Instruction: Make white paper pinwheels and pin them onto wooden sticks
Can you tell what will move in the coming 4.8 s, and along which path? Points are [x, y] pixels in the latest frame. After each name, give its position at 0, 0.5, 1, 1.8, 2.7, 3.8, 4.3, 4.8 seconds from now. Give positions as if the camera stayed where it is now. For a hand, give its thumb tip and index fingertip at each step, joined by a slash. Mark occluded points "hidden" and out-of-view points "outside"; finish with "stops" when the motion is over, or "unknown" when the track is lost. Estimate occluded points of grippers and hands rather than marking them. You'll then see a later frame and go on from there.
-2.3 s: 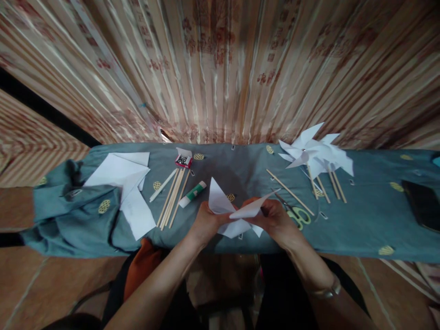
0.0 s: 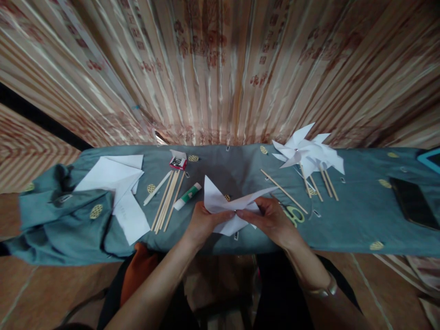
white paper pinwheel: [232, 209] [232, 207] [229, 210] [217, 214] [219, 221] [234, 235] [237, 229] [238, 230]
thin wooden stick: [175, 202] [175, 202] [175, 202] [175, 202] [174, 200] [215, 231] [217, 234] [214, 238]
left hand: [236, 214]/[230, 206] [235, 214]/[231, 206] [233, 216]/[227, 210] [222, 221]/[219, 212] [176, 193]/[179, 192] [214, 229]/[217, 225] [216, 232]/[219, 228] [215, 229]/[220, 232]
right hand: [236, 213]/[234, 209] [236, 213]/[233, 210] [233, 214]/[229, 211] [224, 216]/[220, 214] [230, 223]/[223, 220] [238, 222]/[236, 222] [241, 216]/[238, 219] [244, 216]/[239, 220]

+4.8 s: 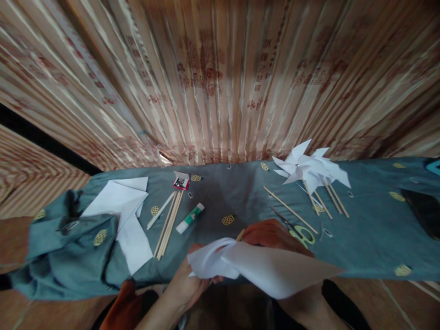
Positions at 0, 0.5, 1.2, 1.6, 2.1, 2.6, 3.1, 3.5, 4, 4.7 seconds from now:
white paper pinwheel: [242, 260] [238, 226] [230, 248] [235, 258] [234, 256] stops
thin wooden stick: [219, 266] [217, 271] [227, 319] [238, 324] [244, 319] [244, 318] [248, 318] [247, 318] [251, 316] [245, 317]
left hand: [220, 257]/[225, 259] [228, 258]/[225, 273] [236, 295]/[235, 290] [246, 299]/[243, 292] [248, 291]/[244, 286] [246, 289]/[242, 285] [251, 293]/[254, 295] [249, 294]/[253, 297] [249, 292]/[255, 296] [246, 292]/[251, 299]
right hand: [248, 244]/[243, 249] [244, 226]/[241, 219] [230, 249]/[232, 242] [238, 255]/[244, 250] [239, 255]/[246, 251] [237, 257]/[245, 251] [239, 255]/[245, 249] [238, 255]/[246, 248] [238, 255]/[246, 248] [236, 257]/[242, 246]

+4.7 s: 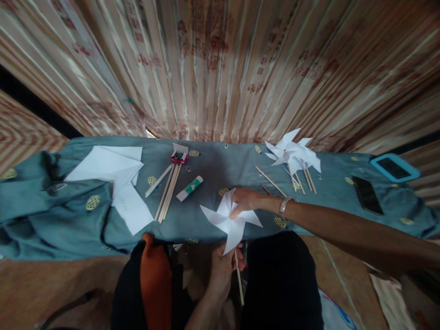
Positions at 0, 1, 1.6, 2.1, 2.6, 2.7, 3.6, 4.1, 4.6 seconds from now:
white paper pinwheel: [230, 218] [229, 218] [229, 218] [229, 219] [232, 217] [231, 216] [239, 192] [235, 166] [231, 154]
thin wooden stick: [236, 261] [242, 258] [245, 256] [246, 257] [247, 261] [246, 262] [249, 248] [237, 213] [233, 194]
left hand: [240, 241]/[242, 249] [242, 239]/[245, 246] [244, 238]/[247, 244] [247, 239]/[247, 244] [247, 241]/[247, 244] [247, 241]/[247, 245] [255, 231]/[253, 230] [248, 203]/[244, 198] [239, 199]/[235, 191]
right hand: [229, 221]/[234, 213] [232, 219]/[236, 213] [231, 219]/[236, 213] [230, 219]/[237, 214] [231, 218]/[237, 215] [231, 218]/[236, 216] [259, 250]/[249, 241] [234, 228]/[231, 231] [234, 205]/[228, 210]

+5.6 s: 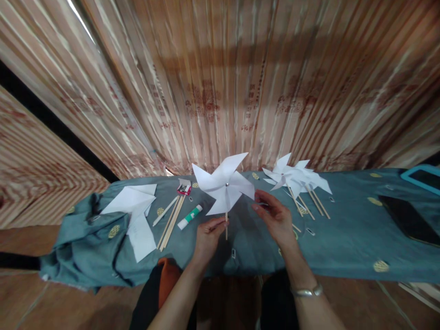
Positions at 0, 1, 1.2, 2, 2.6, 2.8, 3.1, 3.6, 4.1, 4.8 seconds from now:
white paper pinwheel: [226, 184] [233, 186] [235, 188] [239, 190] [231, 185] [230, 184] [228, 182] [229, 183] [237, 188] [227, 183]
thin wooden stick: [226, 214] [232, 215] [234, 221] [234, 222] [229, 214] [229, 213] [228, 212] [229, 216] [232, 222] [227, 214]
left hand: [228, 223]/[229, 220] [234, 224]/[236, 221] [235, 225]/[238, 227] [236, 229]/[234, 225] [230, 223]/[231, 220] [229, 222]/[230, 218] [229, 222]/[232, 218] [229, 223]/[232, 220] [234, 229]/[234, 225] [229, 223]/[229, 220]
right hand: [253, 206]/[255, 194] [237, 219]/[236, 226] [233, 221]/[232, 228] [271, 198]/[271, 193] [256, 204]/[255, 206] [248, 208]/[248, 211] [236, 216]/[235, 220] [241, 214]/[243, 224] [267, 199]/[267, 194] [247, 209]/[247, 213]

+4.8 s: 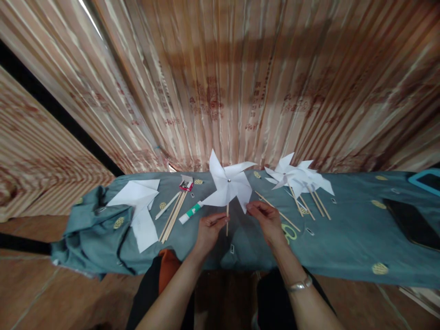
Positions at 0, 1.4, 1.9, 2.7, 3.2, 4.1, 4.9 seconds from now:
white paper pinwheel: [228, 180] [231, 179] [230, 179] [244, 188] [237, 184] [238, 183] [231, 181]
thin wooden stick: [228, 210] [230, 210] [230, 215] [234, 220] [232, 213] [233, 217] [231, 214]
left hand: [229, 218]/[229, 215] [233, 220]/[235, 217] [232, 219]/[235, 217] [234, 227]/[236, 224] [232, 224]/[233, 221] [235, 222]/[239, 218] [232, 224]/[233, 220]
right hand: [247, 205]/[247, 209] [236, 214]/[236, 216] [236, 216]/[237, 220] [271, 200]/[268, 201] [256, 206]/[253, 209] [240, 212]/[236, 217] [260, 206]/[257, 206]

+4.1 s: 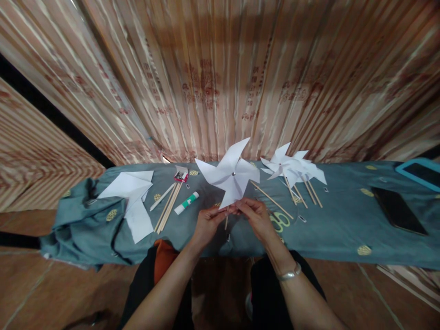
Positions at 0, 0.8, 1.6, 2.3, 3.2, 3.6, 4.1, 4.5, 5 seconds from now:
white paper pinwheel: [233, 173] [227, 171] [231, 197] [214, 205] [206, 201] [207, 201] [206, 202] [205, 202] [202, 200]
thin wooden stick: [228, 207] [226, 204] [245, 228] [235, 221] [221, 207] [224, 207] [224, 208] [223, 211] hidden
left hand: [230, 212]/[234, 208] [228, 213]/[228, 210] [208, 208]/[212, 199] [213, 209]/[210, 204] [207, 200]/[203, 199] [207, 200]/[203, 198] [206, 201]/[202, 200] [205, 201]/[201, 198] [201, 199]/[198, 196]
right hand: [236, 202]/[232, 207] [256, 195]/[252, 195] [237, 202]/[235, 200] unknown

